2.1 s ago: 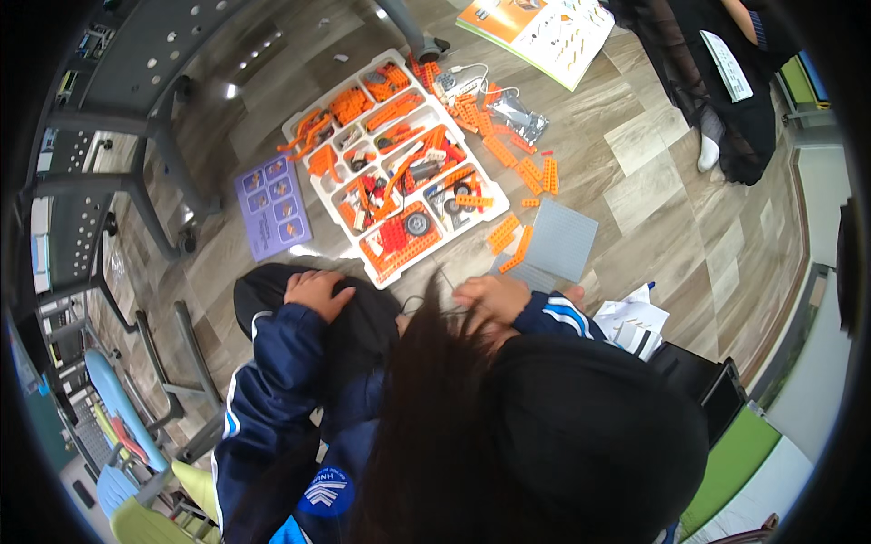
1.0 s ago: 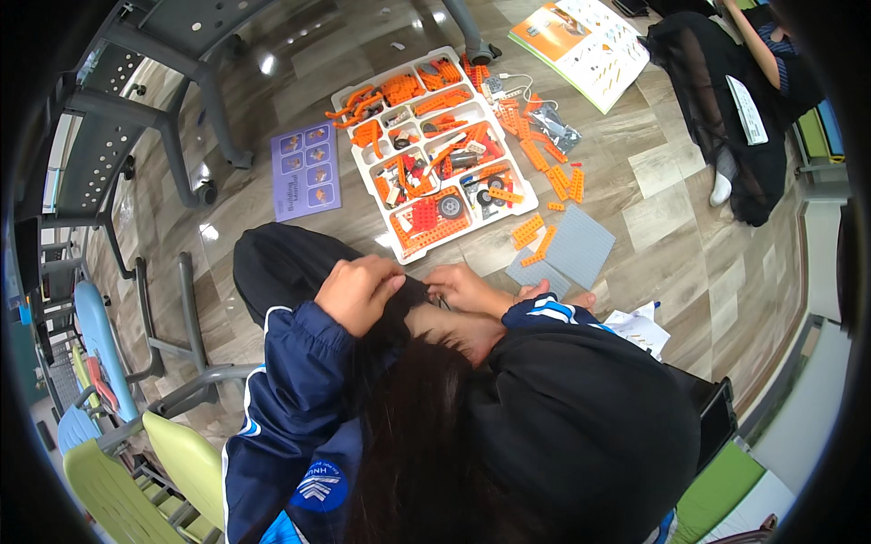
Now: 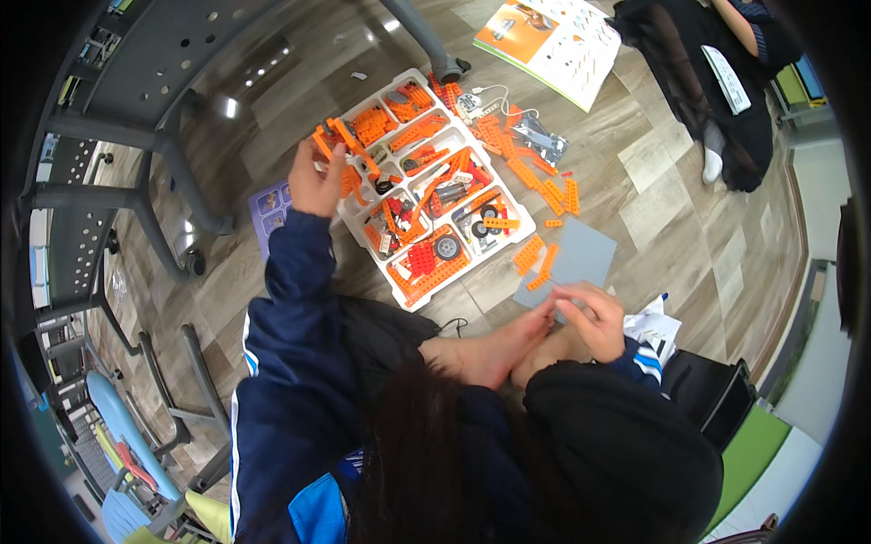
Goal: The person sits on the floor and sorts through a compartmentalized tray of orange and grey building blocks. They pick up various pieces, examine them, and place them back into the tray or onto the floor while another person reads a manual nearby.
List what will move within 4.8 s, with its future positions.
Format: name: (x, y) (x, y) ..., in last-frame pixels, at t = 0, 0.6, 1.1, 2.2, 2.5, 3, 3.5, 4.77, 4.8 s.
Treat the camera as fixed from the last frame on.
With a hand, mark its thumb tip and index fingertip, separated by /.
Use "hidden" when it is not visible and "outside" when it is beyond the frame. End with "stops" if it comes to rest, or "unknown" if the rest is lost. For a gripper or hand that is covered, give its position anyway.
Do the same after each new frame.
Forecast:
orange and white block assembly: (340, 140) (485, 228) (474, 219) (458, 229) (463, 230) (486, 223) (483, 237) (486, 272) (486, 271)
left hand: (338, 149)/(329, 148) (477, 234)/(465, 239) (469, 234)/(459, 235) (448, 242)/(447, 248) (451, 243)/(448, 240) (418, 232)/(410, 226) (468, 238)/(470, 231) (467, 250)/(468, 252) (467, 249)/(468, 252)
right hand: (562, 305)/(558, 287) (491, 238)/(493, 209) (484, 231)/(480, 203) (463, 247)/(454, 221) (477, 243)/(467, 221) (479, 233)/(486, 209) (481, 248)/(492, 240) stops

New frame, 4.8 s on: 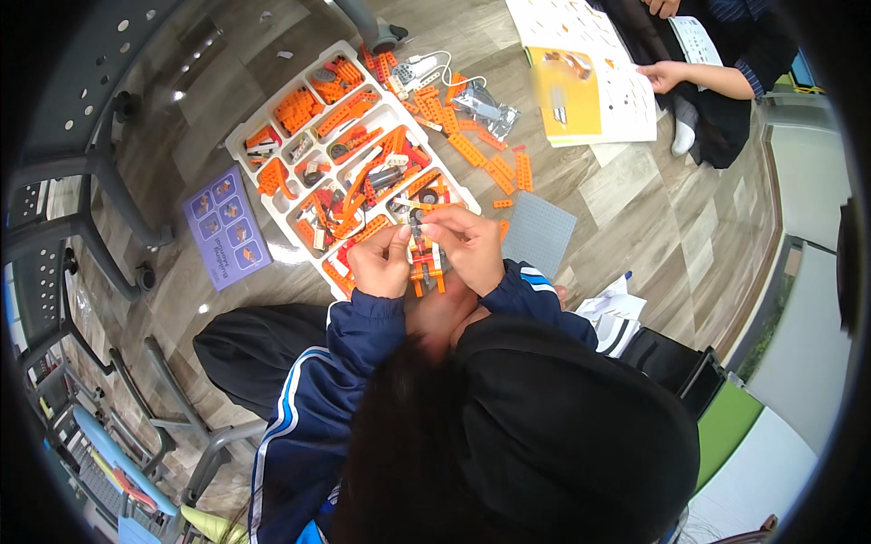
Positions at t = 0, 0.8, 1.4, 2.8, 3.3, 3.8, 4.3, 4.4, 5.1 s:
orange and white block assembly: (425, 254) (409, 266) (386, 236) (371, 223) (379, 222) stops
small dark grey connector piece: hidden hidden hidden (413, 213) (407, 229) (395, 249) (411, 245) (432, 249) (394, 253)
left hand: (405, 229)/(408, 230) (405, 250)/(407, 210) (387, 234)/(392, 199) (374, 220)/(370, 178) (382, 245)/(370, 185) (380, 251)/(391, 232) (358, 244)/(374, 223) (344, 223)/(350, 214) (395, 240)/(390, 250)
right hand: (427, 228)/(424, 220) (424, 267)/(423, 250) (403, 249)/(400, 237) (413, 223)/(409, 203) (407, 241)/(407, 219) (395, 258)/(394, 244) (412, 257)/(417, 252) (427, 259)/(432, 252) (397, 267)/(398, 242)

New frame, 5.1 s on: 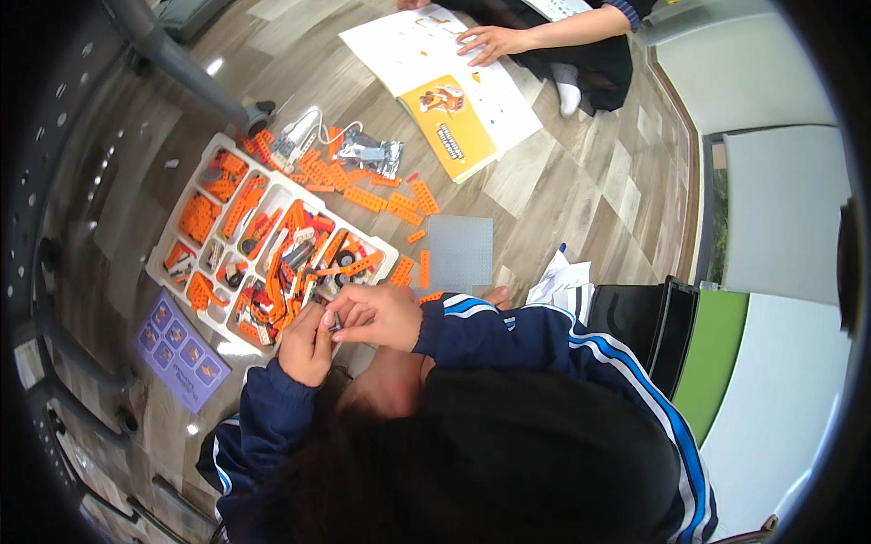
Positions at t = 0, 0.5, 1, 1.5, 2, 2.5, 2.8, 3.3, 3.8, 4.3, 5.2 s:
small dark grey connector piece: (333, 325) (354, 336) (396, 319) (351, 296) (349, 336) (373, 361) (382, 375) (322, 324) (332, 310) (343, 296) hidden
left hand: (329, 313)/(329, 323) (344, 328)/(341, 345) (318, 331)/(316, 358) (283, 295)/(282, 285) (332, 311)/(357, 310) (395, 373)/(387, 357) (398, 389)/(389, 384) (344, 341)/(329, 291) (346, 337)/(329, 291) (332, 335)/(325, 299) (312, 310)/(298, 280)
right hand: (341, 336)/(333, 313) (360, 355)/(342, 325) (379, 350)/(380, 319) (359, 316)/(349, 305) (350, 331)/(343, 321) (404, 361)/(382, 355) (415, 377)/(399, 372) (357, 286)/(341, 272) (347, 314)/(356, 321) (348, 307)/(358, 326) (317, 286)/(327, 306)

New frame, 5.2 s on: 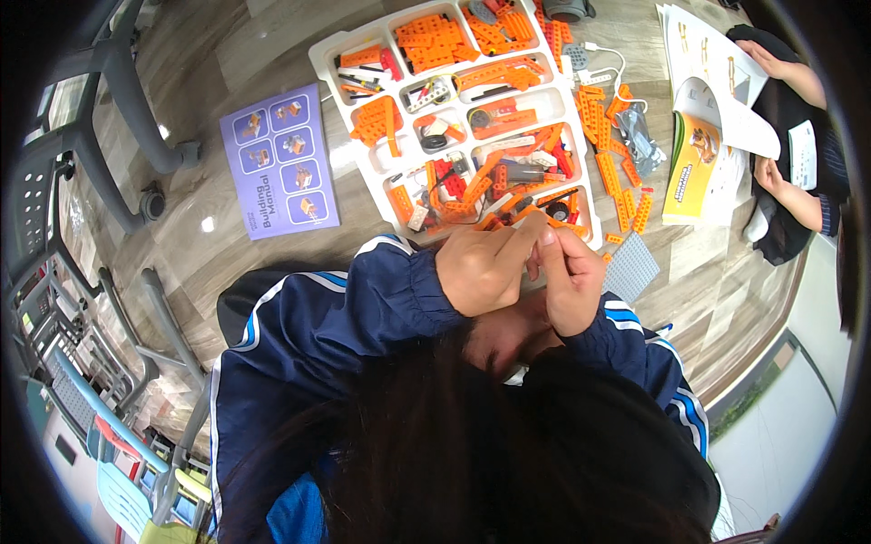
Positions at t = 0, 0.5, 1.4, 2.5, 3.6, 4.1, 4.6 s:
large square grey baseplate: (630, 267) (630, 267) (624, 271) (653, 282) (645, 218) (660, 228) (610, 255)
narrow grey baseplate: (589, 306) (589, 306) (589, 306) (589, 306) (605, 295) (550, 266) (544, 248)
left hand: (518, 249)/(536, 213) (490, 183)/(507, 153) (521, 254)/(544, 240) (574, 285)/(585, 276) (590, 298)/(597, 290) (555, 271)/(546, 235) (556, 252)/(539, 198)
right hand: (542, 231)/(532, 255) (559, 248)/(563, 226) (637, 260)/(655, 251) (669, 283)/(675, 277) (666, 226)/(667, 222) (673, 240)/(678, 235) (630, 269)/(626, 245)

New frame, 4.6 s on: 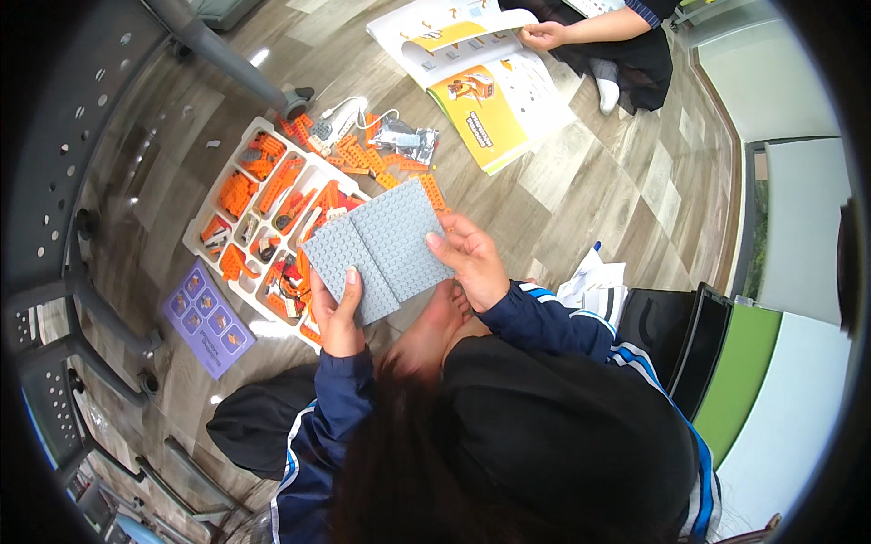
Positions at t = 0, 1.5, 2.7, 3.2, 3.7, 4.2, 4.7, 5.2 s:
large square grey baseplate: (401, 239) (390, 286) (186, 320) (182, 329) (191, 302) stops
narrow grey baseplate: (350, 272) (340, 298) (179, 337) (181, 345) (188, 322) stops
open orange and white instruction manual: (474, 78) (474, 78) (474, 78) (474, 78) (474, 78) (426, 68) (424, 67) (395, 55)
shiny grey plastic bag: (404, 139) (404, 139) (404, 139) (404, 139) (404, 139) (404, 139) (404, 139) (403, 158)
grey motor with white cable: (336, 125) (336, 125) (336, 125) (336, 125) (336, 125) (336, 125) (303, 136) (318, 150)
left hand: (355, 269)/(331, 243) (338, 295)/(332, 271) (176, 331)/(190, 336) (182, 344)/(174, 355) (220, 317)/(191, 311) (235, 312)/(213, 299) (385, 115)/(335, 79) (382, 155)/(369, 117)
right hand: (431, 235)/(423, 222) (424, 314)/(408, 274) (449, 251)/(455, 222) (503, 175)/(526, 148) (518, 115)/(531, 120) (490, 127)/(488, 122) (477, 141)/(478, 133) (447, 100)/(451, 101)

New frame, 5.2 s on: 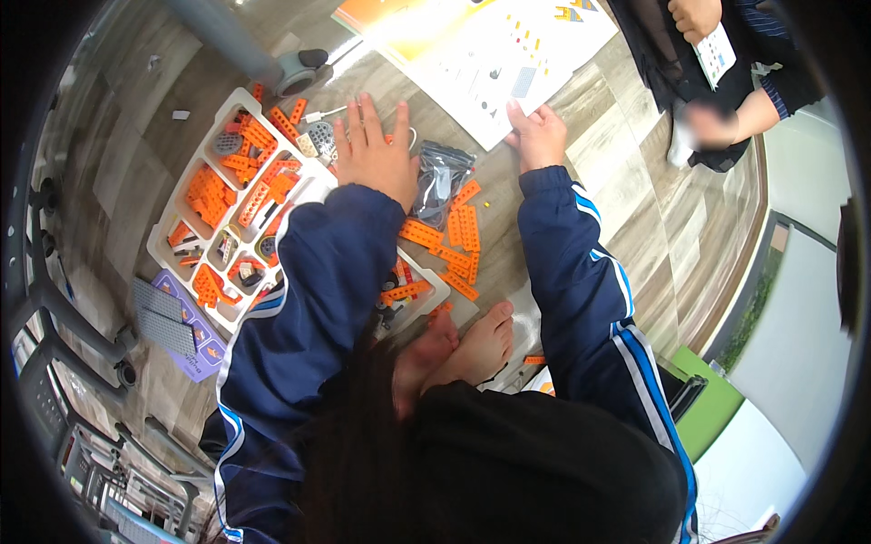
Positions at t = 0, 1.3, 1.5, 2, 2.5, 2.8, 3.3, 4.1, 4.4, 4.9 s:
open orange and white instruction manual: (479, 48) (463, 23) (432, 33) (453, 41) stops
left hand: (408, 154)/(402, 100) (351, 289)/(325, 233) (230, 338)/(207, 313) (228, 283)/(223, 265) (223, 274)/(226, 260) (221, 274)/(221, 262) (220, 276)/(219, 262) (218, 258)/(217, 261) (325, 291)/(317, 282) (327, 310)/(324, 292)
right hand: (510, 100)/(512, 99) (491, 99)/(508, 56) (466, 114)/(479, 71) (334, 301)/(311, 286) (350, 283)/(334, 269) (343, 294)/(317, 286) (306, 288)/(302, 278) (331, 283)/(322, 273) (353, 269)/(333, 267) (540, 158)/(545, 148)

